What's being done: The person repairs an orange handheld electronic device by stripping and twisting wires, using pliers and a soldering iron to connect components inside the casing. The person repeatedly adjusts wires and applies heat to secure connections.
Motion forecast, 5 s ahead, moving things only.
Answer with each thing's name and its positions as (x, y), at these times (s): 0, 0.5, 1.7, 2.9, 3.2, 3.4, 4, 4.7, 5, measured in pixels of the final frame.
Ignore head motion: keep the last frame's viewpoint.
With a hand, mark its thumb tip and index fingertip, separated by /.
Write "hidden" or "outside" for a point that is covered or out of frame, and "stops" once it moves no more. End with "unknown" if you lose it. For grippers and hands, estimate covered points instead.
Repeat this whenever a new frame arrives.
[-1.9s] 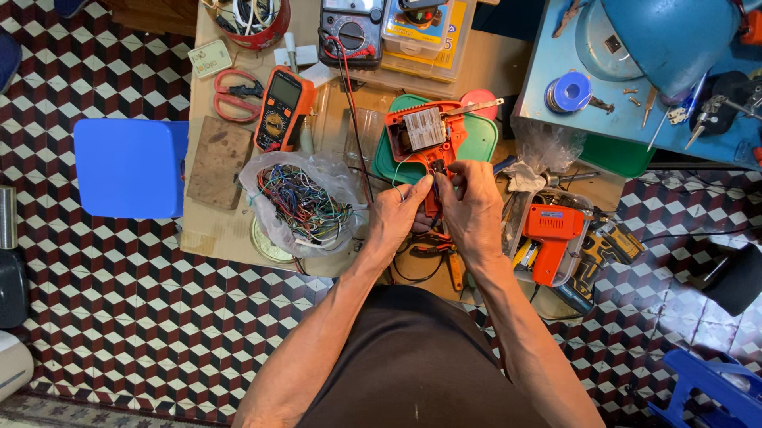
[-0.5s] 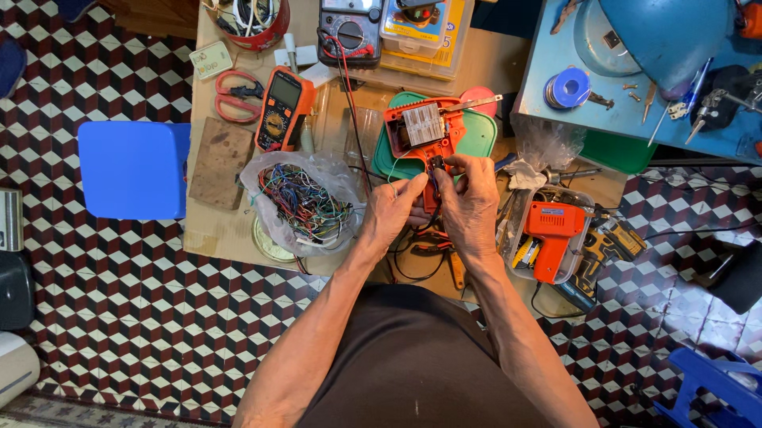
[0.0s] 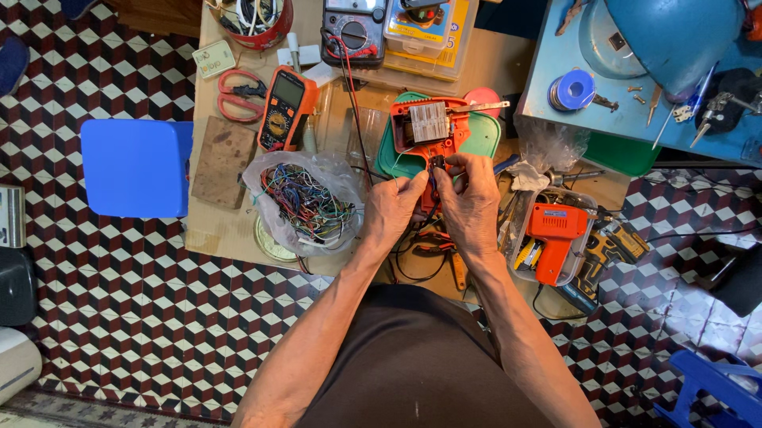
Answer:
open orange soldering gun casing with transformer: (433, 134) (434, 136) (435, 130) (433, 174) (431, 176) (432, 171) (443, 159) stops
left hand: (426, 174)/(421, 199) (427, 175)/(414, 197) (433, 165)/(435, 187) (440, 209)/(439, 225) (445, 208)/(444, 227) (453, 202)/(452, 221) (456, 192)/(460, 204) (457, 192)/(455, 210) (457, 195)/(452, 213)
right hand: (437, 172)/(449, 161) (438, 173)/(451, 162) (437, 195)/(455, 182) (479, 181)/(457, 172) (456, 195)/(423, 190) (439, 189)/(420, 179) (519, 219)/(510, 213) (466, 211)/(475, 203) (472, 209)/(478, 205)

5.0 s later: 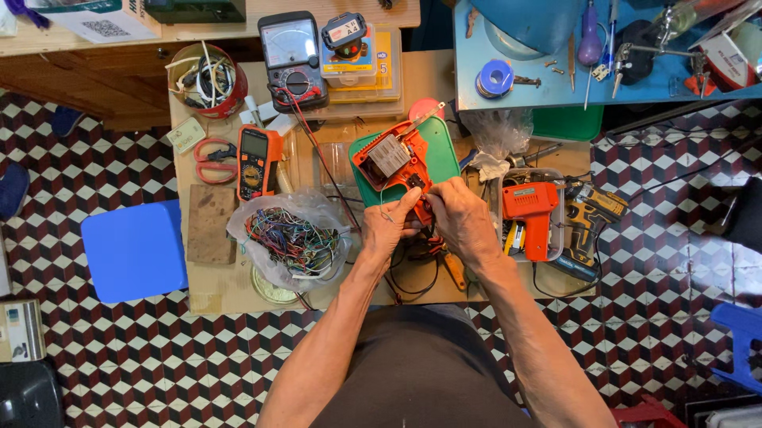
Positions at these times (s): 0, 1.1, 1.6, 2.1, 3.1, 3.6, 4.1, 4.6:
short green wire: hidden hidden hidden hidden (401, 268) (380, 200) (415, 179) (430, 137)
left hand: (415, 191)/(420, 210) (414, 192)/(420, 205) (373, 220)/(380, 217) (382, 272)/(379, 257) (387, 275)/(385, 270) (336, 190)/(336, 190) (379, 191)/(380, 189) (410, 121)/(405, 121)
right hand: (430, 198)/(434, 194) (426, 203)/(429, 195) (504, 215)/(505, 205) (435, 266)/(434, 260) (427, 246)/(415, 242) (438, 241)/(424, 231) (443, 207)/(451, 174) (447, 180)/(442, 180)

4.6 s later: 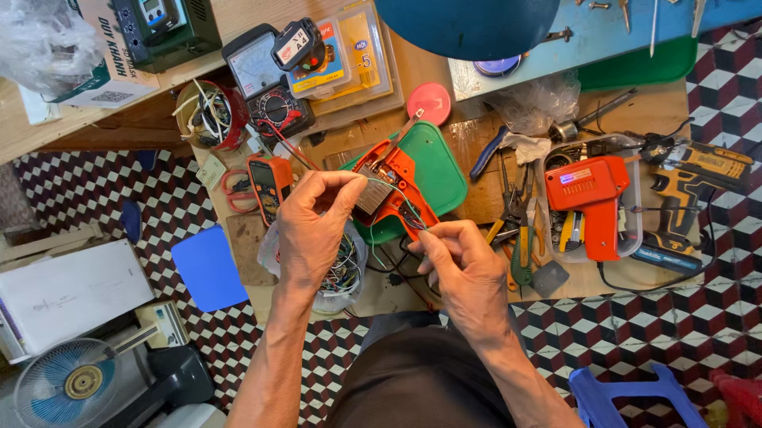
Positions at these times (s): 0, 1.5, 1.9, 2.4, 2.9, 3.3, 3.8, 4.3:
short green wire: (396, 190) (391, 218) (399, 219) (387, 224) (392, 227) (391, 301) (381, 317) (429, 318)
left hand: (359, 185)/(358, 180) (383, 217)/(383, 203) (375, 212)/(374, 196) (377, 213)/(376, 200) (371, 219)/(371, 203) (388, 324)/(389, 290) (352, 333)/(350, 321) (427, 327)/(432, 325)
right hand: (426, 242)/(425, 237) (397, 240)/(398, 227) (411, 250)/(419, 217) (403, 245)/(396, 230) (417, 242)/(410, 237) (416, 296)/(409, 294) (501, 291)/(503, 278) (489, 234)/(529, 224)

